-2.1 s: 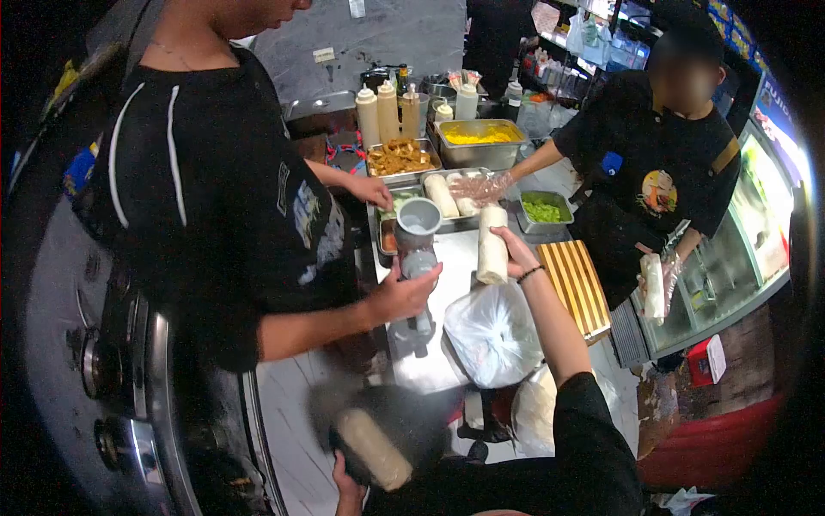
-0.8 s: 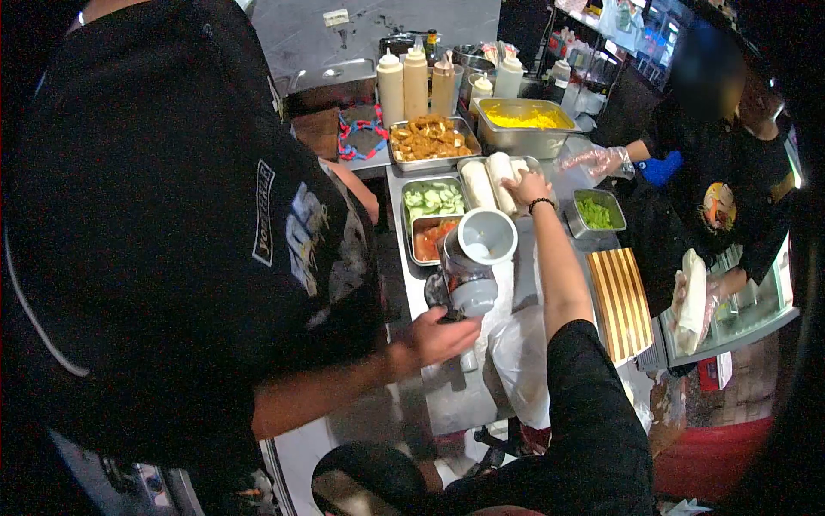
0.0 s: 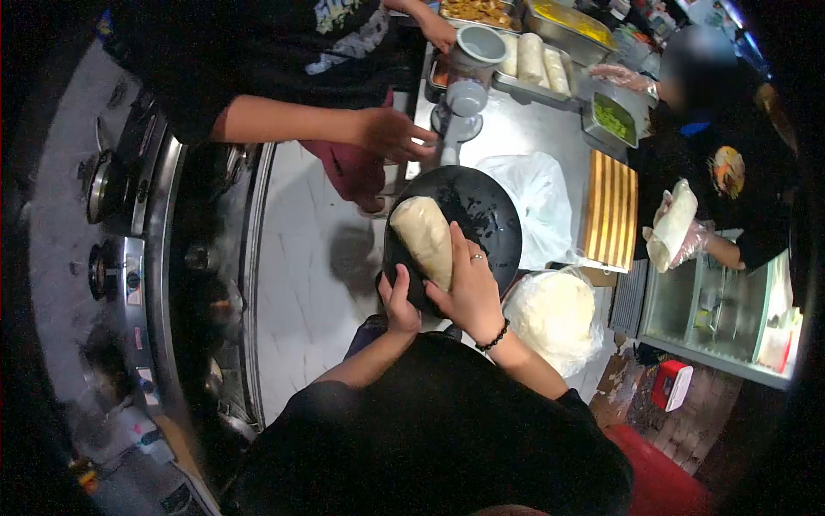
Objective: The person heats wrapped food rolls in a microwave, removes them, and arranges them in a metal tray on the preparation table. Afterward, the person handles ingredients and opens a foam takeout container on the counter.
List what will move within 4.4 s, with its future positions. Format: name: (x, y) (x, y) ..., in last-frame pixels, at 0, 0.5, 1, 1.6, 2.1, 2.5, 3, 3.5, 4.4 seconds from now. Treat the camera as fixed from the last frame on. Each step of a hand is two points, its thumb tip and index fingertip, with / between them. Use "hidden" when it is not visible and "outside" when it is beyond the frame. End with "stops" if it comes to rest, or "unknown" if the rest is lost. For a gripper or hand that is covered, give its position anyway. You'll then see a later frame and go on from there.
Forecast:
white wrapped food roll: (425, 240) (504, 242) (571, 93) (548, 58) (554, 67) stops
white wrapped food roll: (672, 226) (672, 226) (672, 226) (672, 226) (672, 226) (672, 226) (672, 226) (578, 351) (555, 369)
round black plate: (454, 237) (472, 262) (365, 275) (349, 168) (391, 193) (596, 281) (628, 367) (603, 400) (545, 464)
left hand: (396, 262)/(403, 245) (400, 254)/(412, 239) (308, 282)/(321, 278) (400, 113)/(405, 104) (369, 144)/(391, 153) (483, 226)/(496, 232) (567, 289)/(573, 286) (551, 328)/(560, 324) (482, 406)/(496, 386)
right hand: (433, 280)/(461, 221) (515, 258)/(500, 225) (567, 88)/(564, 86) (543, 60)/(563, 52) (558, 104)/(568, 87) (624, 302)/(634, 294) (626, 391)/(635, 383) (596, 405)/(610, 395) (546, 425)/(583, 404)

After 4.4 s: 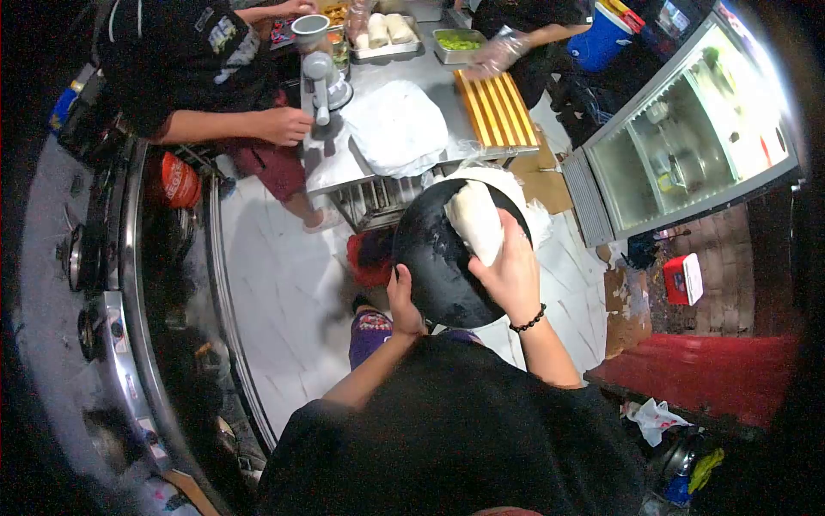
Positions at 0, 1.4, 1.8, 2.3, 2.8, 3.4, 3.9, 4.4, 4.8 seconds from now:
white wrapped food roll: (478, 223) (311, 491) (313, 500) outside outside outside outside stops
round black plate: (460, 253) (324, 476) (313, 515) outside outside outside outside stops
left hand: (396, 260)/(413, 249) (276, 501)/(288, 485) outside unknown
right hand: (478, 256)/(500, 210) outside outside outside outside outside outside outside/(241, 512) outside

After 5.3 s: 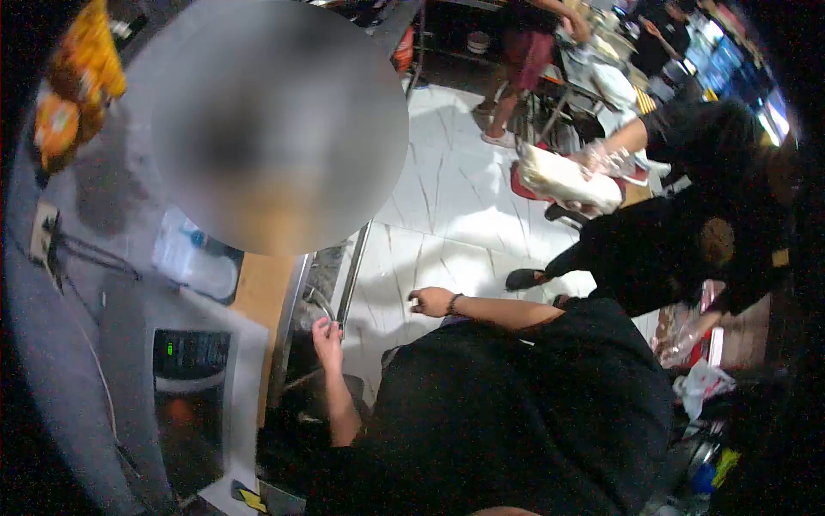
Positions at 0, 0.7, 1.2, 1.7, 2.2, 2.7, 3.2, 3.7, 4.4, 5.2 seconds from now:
white wrapped food roll: (569, 179) (569, 179) (569, 179) (569, 179) (569, 179) (569, 179) (498, 207) (322, 327) (226, 465) hidden
microwave door: (191, 436) (190, 433) (189, 430) (191, 431) (188, 435) (249, 469) (248, 469) (253, 515) stops
left hand: (330, 323)/(323, 318) (345, 313)/(332, 306) (187, 363)/(188, 374) (183, 366)/(188, 379) (183, 372)/(189, 384) (277, 486)/(278, 474) (277, 478)/(285, 469) (309, 513)/(302, 503) (270, 455)/(258, 439) (162, 386)/(163, 388)
right hand: (401, 313)/(401, 302) (405, 302)/(398, 292) (232, 350)/(219, 334) (220, 362)/(216, 330) (261, 368)/(251, 341) (380, 322)/(375, 304) (499, 230)/(491, 193) (321, 316)/(318, 303) (244, 447)/(240, 445) (274, 371)/(274, 365)

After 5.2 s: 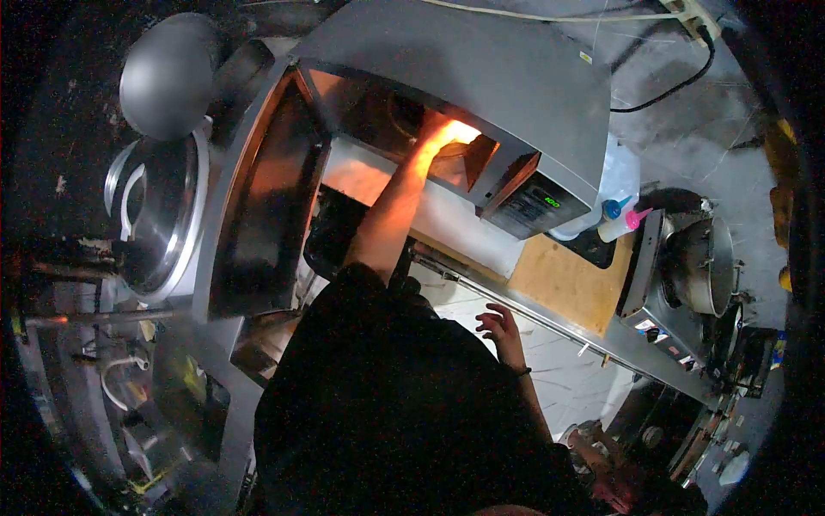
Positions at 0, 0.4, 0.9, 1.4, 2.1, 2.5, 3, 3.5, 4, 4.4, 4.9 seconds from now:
microwave door: (264, 193) (264, 193) (264, 193) (264, 193) (385, 139) (391, 123) (391, 128) (391, 128) (391, 128) (391, 128) hidden
left hand: (472, 101)/(463, 92) (482, 97)/(461, 80) (474, 96)/(452, 72) (208, 274)/(181, 259) (473, 216)/(473, 227) (507, 181)/(502, 194) (457, 222)/(453, 207) (462, 260)/(461, 248) (425, 267)/(426, 256) (481, 289)/(485, 281) (516, 405)/(523, 400)
right hand: (485, 315)/(487, 303) (479, 303)/(483, 291) (479, 311)/(484, 299) (505, 306)/(511, 299) (545, 229)/(553, 222) (549, 217)/(555, 226) (550, 216)/(554, 228) (547, 215)/(553, 231) (522, 228)/(553, 216) (507, 315)/(538, 306) (450, 476)/(447, 482)

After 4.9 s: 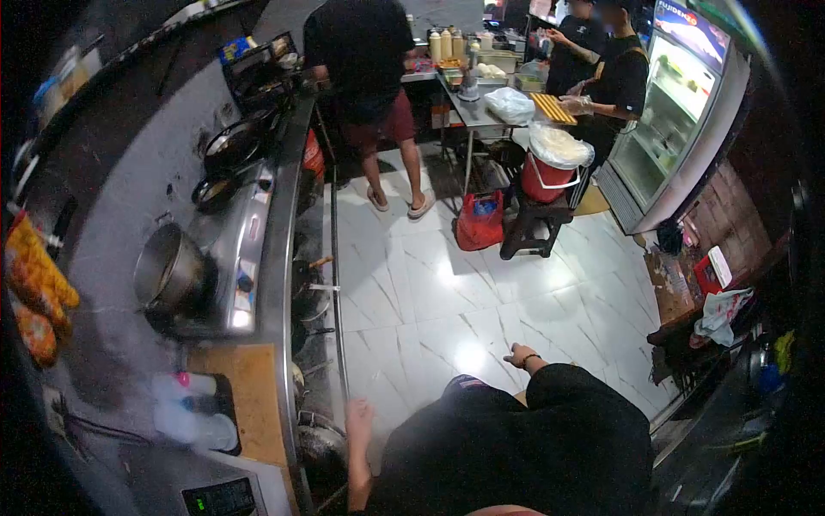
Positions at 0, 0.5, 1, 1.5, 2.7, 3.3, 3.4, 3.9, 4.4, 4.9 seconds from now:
left hand: (368, 403)/(361, 397) (373, 397)/(371, 402) (380, 263)/(380, 264) (375, 217)/(374, 222) (381, 146)/(380, 149) (385, 151)/(385, 154) (385, 153)/(384, 156) (388, 162)/(387, 165) (394, 160)/(394, 162) (396, 157)/(397, 159)
right hand: (501, 357)/(512, 347) (507, 345)/(514, 346) (505, 266)/(514, 270) (456, 166)/(461, 168) (441, 130)/(446, 133) (482, 98)/(485, 97) (493, 89)/(497, 86) (498, 84)/(511, 82) stops

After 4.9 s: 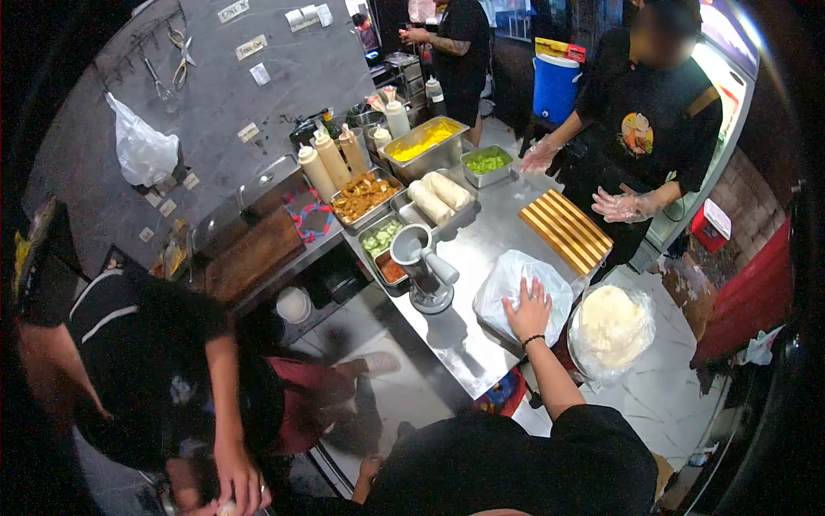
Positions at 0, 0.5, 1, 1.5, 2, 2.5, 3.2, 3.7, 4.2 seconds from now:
left hand: (381, 451)/(382, 449) (388, 435)/(388, 434) (391, 440)/(387, 438) (392, 454)/(392, 453) (377, 447)/(376, 437) (338, 413)/(337, 407) (294, 354)/(296, 360) (295, 254)/(297, 253) (290, 243)/(293, 242)

